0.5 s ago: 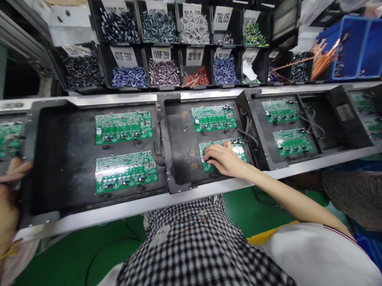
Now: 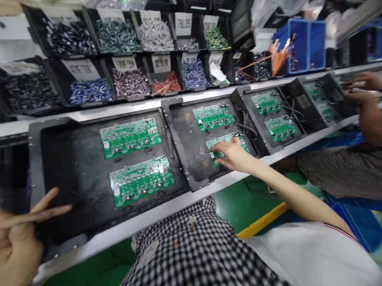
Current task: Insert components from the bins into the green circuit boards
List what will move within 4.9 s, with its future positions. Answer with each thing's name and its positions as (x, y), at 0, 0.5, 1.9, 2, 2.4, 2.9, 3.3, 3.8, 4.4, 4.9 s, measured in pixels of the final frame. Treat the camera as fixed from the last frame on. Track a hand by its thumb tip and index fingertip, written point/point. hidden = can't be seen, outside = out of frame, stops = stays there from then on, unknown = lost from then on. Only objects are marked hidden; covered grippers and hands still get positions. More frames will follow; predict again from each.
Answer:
black tray with two green circuit boards: (210, 137) (229, 133) (235, 129) stops
handful of purple-brown capacitors: hidden hidden hidden (128, 70) (103, 53) (156, 138) (156, 141) (158, 139) (155, 138) (154, 142)
right hand: (215, 157)/(213, 154) (205, 159)/(202, 136) (137, 137)/(143, 138) (137, 138)/(143, 139) (136, 139)/(145, 137) (186, 137)/(176, 123) (160, 137)/(163, 139) (173, 113)/(172, 116) (172, 113)/(174, 117) (169, 116)/(170, 117)

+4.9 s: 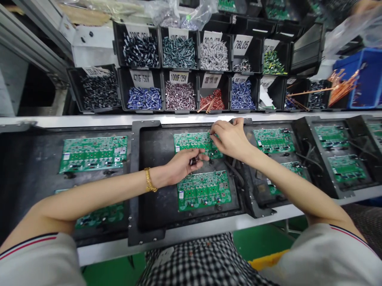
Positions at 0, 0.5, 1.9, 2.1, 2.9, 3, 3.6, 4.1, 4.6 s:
handful of purple-brown capacitors: (194, 160) (193, 159) (208, 174) (209, 174) hidden hidden hidden hidden hidden
handful of blue capacitors: hidden hidden hidden hidden hidden hidden (246, 89) (229, 129) (213, 172)
left hand: (200, 150)/(206, 153) (200, 147)/(203, 152) (211, 170)/(215, 168) (212, 167)/(214, 172) (204, 84)/(209, 77) (231, 87)/(240, 80) (246, 94)/(253, 99) (234, 123)/(240, 124) (218, 167)/(215, 183)
right hand: (213, 136)/(211, 136) (212, 134)/(212, 134) (223, 174)/(223, 176) (221, 175)/(223, 177) (222, 175)/(218, 177) (222, 175)/(219, 177) (224, 176)/(220, 176) (220, 176)/(218, 177) (217, 174)/(215, 174)

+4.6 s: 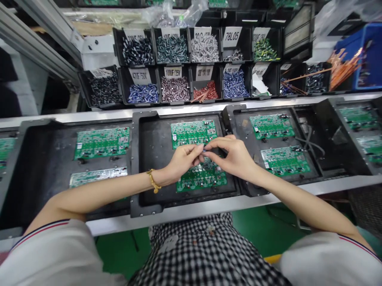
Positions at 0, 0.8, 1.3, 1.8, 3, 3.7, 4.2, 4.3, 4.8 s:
handful of blue capacitors: (203, 151) (205, 130) (234, 144) hidden hidden hidden hidden hidden hidden
handful of black capacitors: hidden hidden hidden (152, 44) (210, 108) (213, 124) (219, 130) (220, 130) (226, 143)
left hand: (208, 146)/(205, 162) (203, 121)/(210, 124) (229, 135)/(234, 138) (169, 66)/(171, 56) (212, 101)/(218, 103) (218, 120)/(227, 122) (221, 126)/(228, 126) (222, 126)/(227, 126) (230, 134)/(235, 142)
right hand: (206, 152)/(204, 153) (227, 152)/(225, 155) (241, 145)/(238, 148) (237, 113)/(234, 118) (231, 114)/(229, 119) (236, 120)/(234, 122) (236, 121)/(235, 122) (235, 121)/(235, 122) (237, 138)/(234, 139)

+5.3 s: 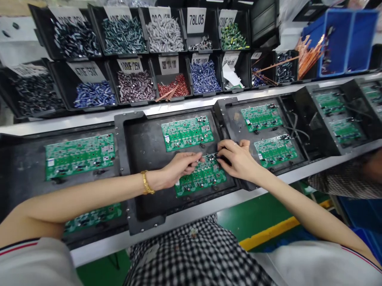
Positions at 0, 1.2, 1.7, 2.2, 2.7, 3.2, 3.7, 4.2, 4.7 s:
handful of teal capacitors: hidden hidden hidden (119, 23) (200, 123) (202, 129) (200, 134) (197, 133) hidden
right hand: (220, 158)/(220, 158) (179, 185)/(183, 187) (178, 185)/(182, 185) (173, 191)/(180, 188) (210, 119)/(206, 123) (210, 116)/(209, 120) (210, 117)/(211, 119) (206, 119)/(208, 123) (218, 116)/(219, 121)

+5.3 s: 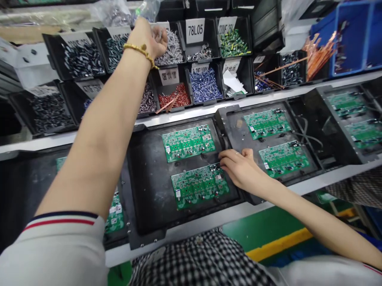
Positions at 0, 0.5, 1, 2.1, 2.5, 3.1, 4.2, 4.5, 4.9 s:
black tray with two green circuit boards: (180, 173) (180, 173) (180, 173) (180, 173) (180, 173) (180, 173) (180, 173) (180, 173) (207, 165)
black tray with two green circuit boards: (63, 203) (63, 203) (63, 203) (63, 203) (63, 203) (63, 203) (60, 211) (65, 208) (97, 201)
handful of silver-white capacitors: (158, 33) (162, 29) (193, 139) (194, 153) (191, 151) (190, 152) hidden hidden hidden
left hand: (142, 23)/(156, 17) (160, 20)/(164, 8) (201, 127)/(205, 128) (195, 145)/(201, 147) (197, 143)/(201, 145) (198, 143)/(200, 141) (131, 222)/(124, 235) (143, 217)/(131, 235) (174, 216)/(164, 223)
right hand: (227, 163)/(223, 168) (228, 166)/(223, 171) (226, 165)/(224, 170) (209, 128)/(209, 131) (209, 127)/(209, 130) (206, 132)/(207, 132) (223, 168)/(224, 171) (226, 166)/(227, 169) (248, 160)/(248, 163)

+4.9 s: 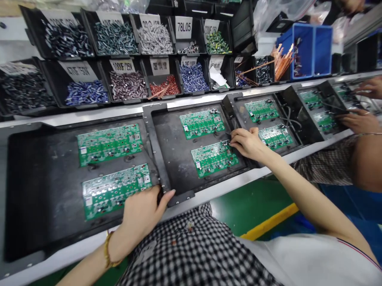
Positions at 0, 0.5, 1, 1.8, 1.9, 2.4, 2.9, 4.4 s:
handful of silver-white capacitors: hidden (113, 175) (142, 163) (100, 142) (101, 143) (123, 141) (150, 150) hidden
left hand: (168, 192)/(158, 202) (109, 174)/(121, 165) (150, 150)/(158, 150) (94, 135)/(106, 125) (95, 133)/(109, 124) (123, 128)/(129, 128) (157, 139)/(160, 140) (100, 45)/(104, 41)
right hand: (231, 142)/(232, 145) (234, 141)/(234, 144) (219, 144)/(221, 142) (136, 126)/(138, 130) (139, 127)/(141, 130) (152, 126)/(154, 128) (165, 123)/(168, 125) (178, 161)/(179, 164)

